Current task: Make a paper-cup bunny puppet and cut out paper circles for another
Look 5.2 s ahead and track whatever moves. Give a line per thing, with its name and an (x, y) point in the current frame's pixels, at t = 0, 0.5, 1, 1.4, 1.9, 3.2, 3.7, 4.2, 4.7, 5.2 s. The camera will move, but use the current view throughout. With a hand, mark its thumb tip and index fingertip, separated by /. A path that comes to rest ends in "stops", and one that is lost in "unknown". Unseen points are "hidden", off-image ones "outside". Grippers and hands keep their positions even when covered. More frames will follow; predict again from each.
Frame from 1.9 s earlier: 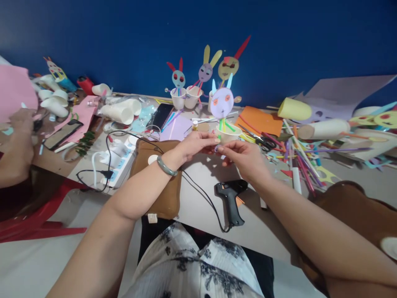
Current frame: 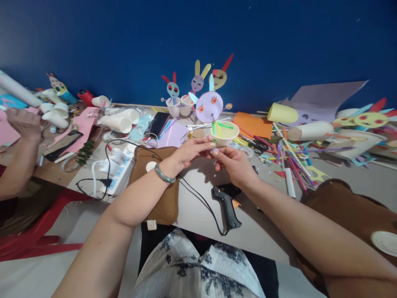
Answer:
paper-cup bunny puppet with purple face and blue ears: (220, 126) (220, 125) (220, 125) (215, 125) (214, 128) (208, 136) (207, 136) (206, 135) stops
left hand: (221, 145)/(213, 149) (221, 146)/(213, 147) (221, 145)/(211, 149) (215, 139)/(208, 142) (206, 143)/(204, 144) (198, 146)/(199, 148) (197, 146)/(199, 148) (197, 144)/(196, 148) (194, 141)/(194, 147) (204, 147)/(207, 147)
right hand: (210, 150)/(212, 156) (210, 151)/(212, 156) (209, 151)/(209, 155) (207, 155)/(206, 151) (246, 161)/(245, 162) (237, 195)/(236, 197) (239, 195)/(241, 199) (253, 196)/(248, 197) (217, 208)/(226, 199) (228, 203)/(227, 193)

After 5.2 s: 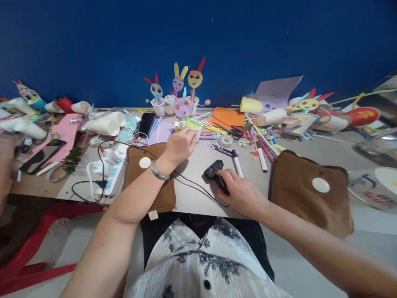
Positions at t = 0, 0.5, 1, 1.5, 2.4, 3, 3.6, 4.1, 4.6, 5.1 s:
black hot glue gun: (215, 173) (248, 164) (241, 158) (230, 155) (237, 154) (237, 156) (234, 154) (234, 155) (234, 156) (230, 155)
small purple paper circle: hidden hidden (227, 154) (219, 152) (191, 133) (177, 124) (176, 125) (172, 124) hidden hidden
left hand: (192, 138)/(194, 139) (211, 162)/(215, 160) (225, 155)/(220, 157) (224, 155)/(215, 158) (201, 159)/(201, 162) (176, 129)/(176, 128) (174, 127)/(177, 126) (171, 126)/(174, 124) (184, 133)/(186, 134) (179, 132)/(180, 132)
right hand: (218, 183)/(216, 176) (247, 182)/(261, 166) (239, 175)/(250, 157) (226, 174)/(243, 155) (226, 165)/(232, 173) (226, 165)/(230, 169) (224, 164)/(230, 172) (224, 167)/(228, 172) (226, 166)/(225, 167) (224, 166)/(225, 168)

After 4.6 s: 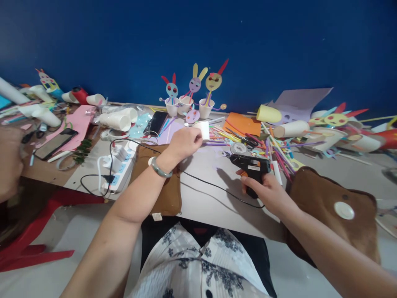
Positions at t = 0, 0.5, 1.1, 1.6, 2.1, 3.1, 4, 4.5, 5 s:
black hot glue gun: (252, 168) (247, 167) (249, 167) (250, 168) (250, 168) (240, 172) (236, 170) stops
left hand: (196, 136)/(198, 137) (191, 135)/(192, 134) (192, 136)/(190, 141) (195, 137)/(191, 139) (193, 136)/(190, 139) (207, 169)/(209, 175) (203, 169)/(210, 171) stops
right hand: (239, 176)/(237, 177) (236, 176)/(237, 178) (237, 175)/(235, 176) (238, 176)/(236, 177) (238, 177)/(235, 177) (233, 179)/(249, 193) (228, 179)/(246, 196) stops

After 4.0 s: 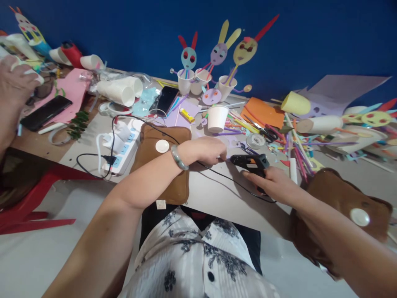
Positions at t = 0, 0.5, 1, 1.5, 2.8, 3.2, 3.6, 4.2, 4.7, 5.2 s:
right hand: (241, 173)/(258, 192) (241, 172)/(259, 191) (242, 170)/(260, 190) (241, 169)/(260, 189) (242, 167)/(253, 185) (239, 169)/(255, 190) (239, 169)/(255, 188) (240, 168)/(257, 187) stops

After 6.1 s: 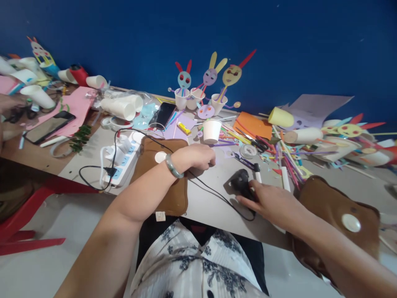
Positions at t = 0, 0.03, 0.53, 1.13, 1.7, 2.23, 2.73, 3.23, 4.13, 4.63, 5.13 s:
paper-cup bunny puppet with purple face and blue ears: (211, 127) (211, 127) (211, 127) (211, 127) (212, 128) (212, 130) (216, 123) (215, 123) (217, 116) (216, 111) (217, 109)
left hand: (204, 165)/(209, 169) (204, 165)/(208, 169) (205, 165)/(214, 164) (210, 156)/(213, 157) (210, 122)/(211, 118) (215, 127)/(215, 127) (223, 125)/(222, 128) (222, 127)/(222, 128) (244, 130)/(240, 133) (238, 130)/(233, 133) (236, 129)/(236, 130)
right hand: (239, 194)/(251, 193) (238, 195)/(252, 194) (219, 157)/(217, 159) (222, 155)/(224, 157) (243, 133)/(249, 135) (244, 130)/(243, 131) (250, 129)/(250, 129) (247, 129)/(246, 129) (250, 133)/(244, 135) (247, 133)/(244, 129) (257, 122)/(257, 126)

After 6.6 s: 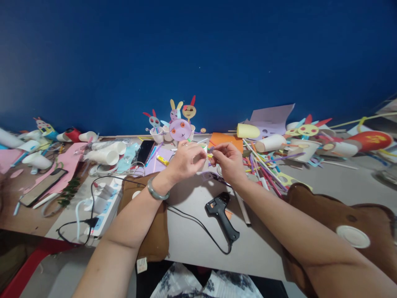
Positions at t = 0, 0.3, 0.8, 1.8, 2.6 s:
paper-cup bunny puppet with purple face and blue ears: (188, 142) (189, 141) (189, 141) (196, 146) (194, 145)
left hand: (203, 158)/(204, 160) (203, 157)/(203, 161) (204, 158)/(203, 161) (203, 152)/(198, 142) (202, 150)/(195, 141)

